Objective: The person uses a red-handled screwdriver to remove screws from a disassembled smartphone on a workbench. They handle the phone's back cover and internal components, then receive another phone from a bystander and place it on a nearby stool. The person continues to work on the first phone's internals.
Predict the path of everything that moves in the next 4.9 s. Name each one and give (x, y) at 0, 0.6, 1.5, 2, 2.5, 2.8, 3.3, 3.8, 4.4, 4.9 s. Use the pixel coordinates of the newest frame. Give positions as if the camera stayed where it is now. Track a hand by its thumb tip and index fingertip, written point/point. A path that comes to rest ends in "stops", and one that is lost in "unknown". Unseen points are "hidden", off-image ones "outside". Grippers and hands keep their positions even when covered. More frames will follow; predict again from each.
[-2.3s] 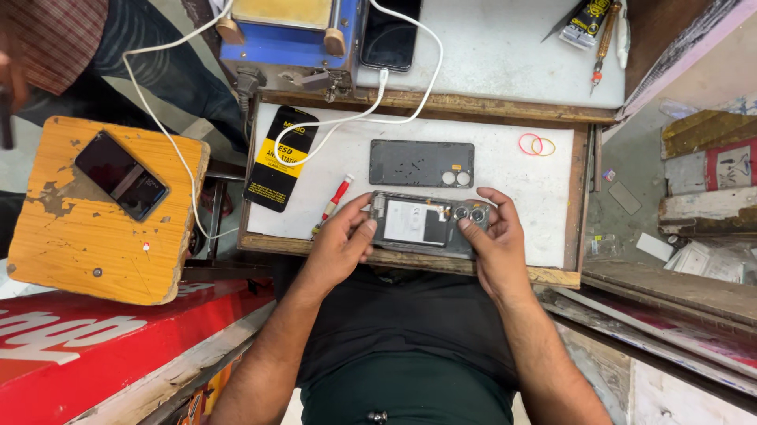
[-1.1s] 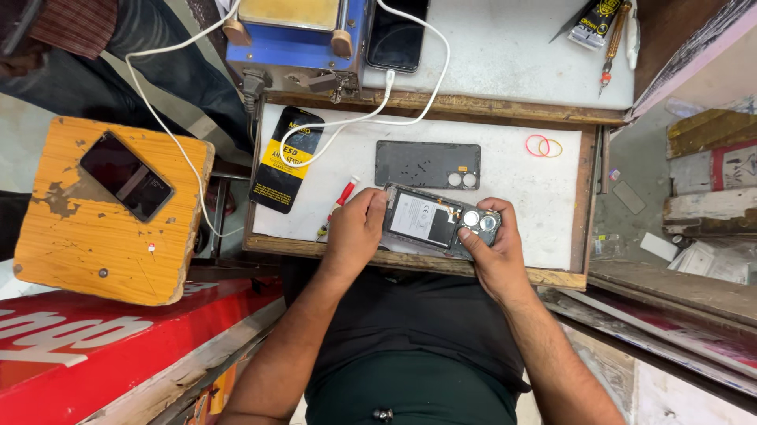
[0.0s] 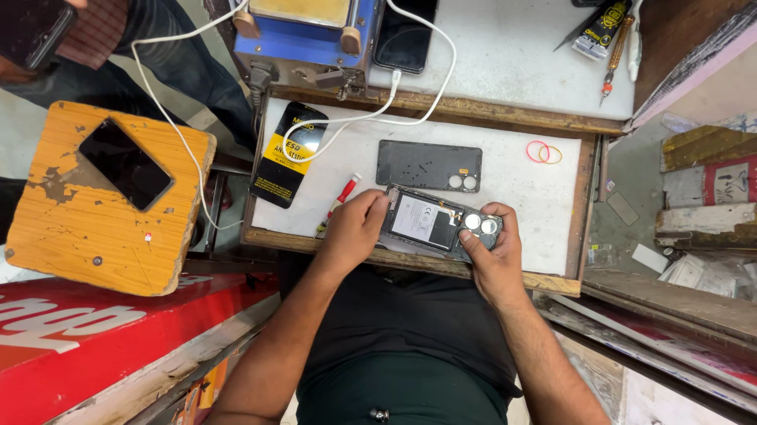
opened smartphone with exposed battery: (441, 224) (452, 223) (459, 218) (449, 222) (443, 224) (452, 227) (454, 229) (479, 219) stops
smartphone with lit blue screen: (30, 29) (30, 29) (30, 29) (30, 29) (30, 29) (30, 29) (30, 29) (314, 202) (481, 245) (492, 223)
small thin metal blade: (329, 78) (329, 78) (329, 78) (329, 78) (329, 78) (329, 78) (329, 78) (329, 78) (329, 78) (440, 250)
left hand: (384, 198)/(388, 198) (382, 216)/(388, 186) (392, 193)/(392, 200) (394, 193)/(383, 208) (387, 207)/(388, 210) (392, 221)/(398, 202) (97, 228)/(154, 192) (319, 236)/(330, 226) (340, 88)/(319, 70) (447, 261)/(447, 242)
right hand: (463, 235)/(482, 214) (468, 231)/(487, 210) (471, 231)/(494, 213) (467, 235)/(490, 215) (467, 235)/(491, 216) (474, 232)/(496, 210) (472, 236)/(492, 204) (445, 252)/(444, 210) (488, 224)/(469, 199) (499, 217)/(480, 184)

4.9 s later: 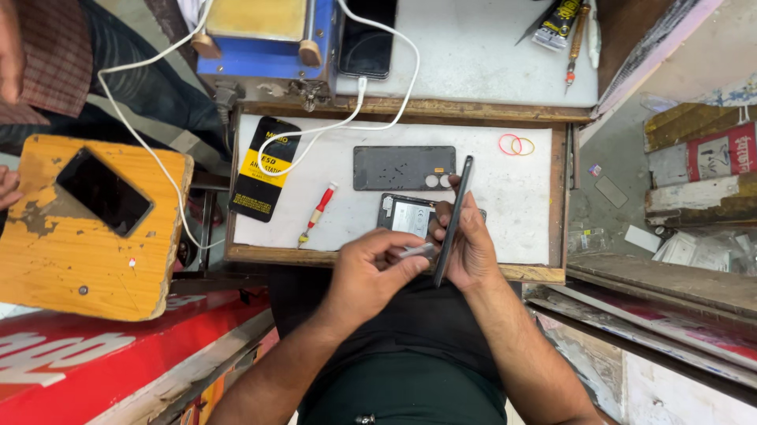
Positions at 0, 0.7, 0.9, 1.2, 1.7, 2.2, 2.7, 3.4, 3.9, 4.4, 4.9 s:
smartphone with lit blue screen: (453, 221) (444, 213) (412, 238) (413, 263) (419, 263) (422, 251) (439, 249) (431, 271) (420, 281) (396, 248) (371, 247)
small thin metal blade: (416, 250) (385, 235) (364, 212) (377, 206) (407, 233) (401, 240) (400, 238) (421, 241) (408, 249) (304, 164) (304, 164)
left hand: (422, 261)/(420, 243) (396, 239)/(394, 232) (371, 217)/(368, 206) (377, 218)/(375, 201) (408, 241)/(410, 226) (405, 240)/(402, 223) (410, 240)/(409, 227) (417, 249)/(428, 247) (403, 253)/(412, 252) (341, 206)/(340, 196) (348, 224)/(350, 227)
right hand: (470, 214)/(452, 182) (460, 216)/(467, 191) (431, 258)/(440, 203) (422, 247)/(407, 218) (442, 236)/(420, 221) (440, 237)/(431, 209) (448, 240)/(447, 216) (454, 245)/(432, 236) (434, 244)/(409, 243) (411, 235)/(405, 211) (385, 235)/(383, 217)

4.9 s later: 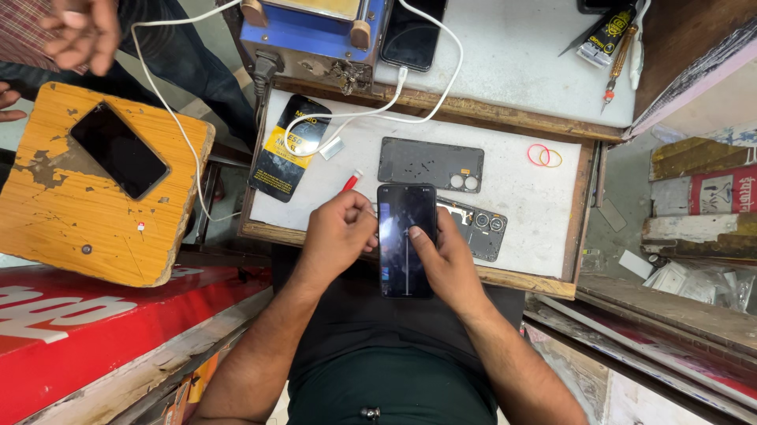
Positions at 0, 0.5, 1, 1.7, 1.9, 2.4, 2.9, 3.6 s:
opened smartphone with exposed battery: (464, 224) (464, 224) (464, 223) (470, 223) (488, 216) (445, 184) (434, 186) (452, 190)
smartphone with lit blue screen: (407, 240) (272, 195) (194, 162) (56, 88) stops
left hand: (374, 213)/(375, 217) (260, 209)/(261, 194) (171, 169)/(179, 173) (423, 224)/(421, 192) (437, 223)/(431, 208) (424, 210)/(414, 194) (423, 212)/(412, 194) (431, 221)/(414, 200)
right hand: (412, 230)/(410, 212) (476, 202)/(475, 172) (477, 263)/(493, 208) (481, 242)/(490, 205) (502, 220)/(543, 172) (447, 243)/(444, 210) stops

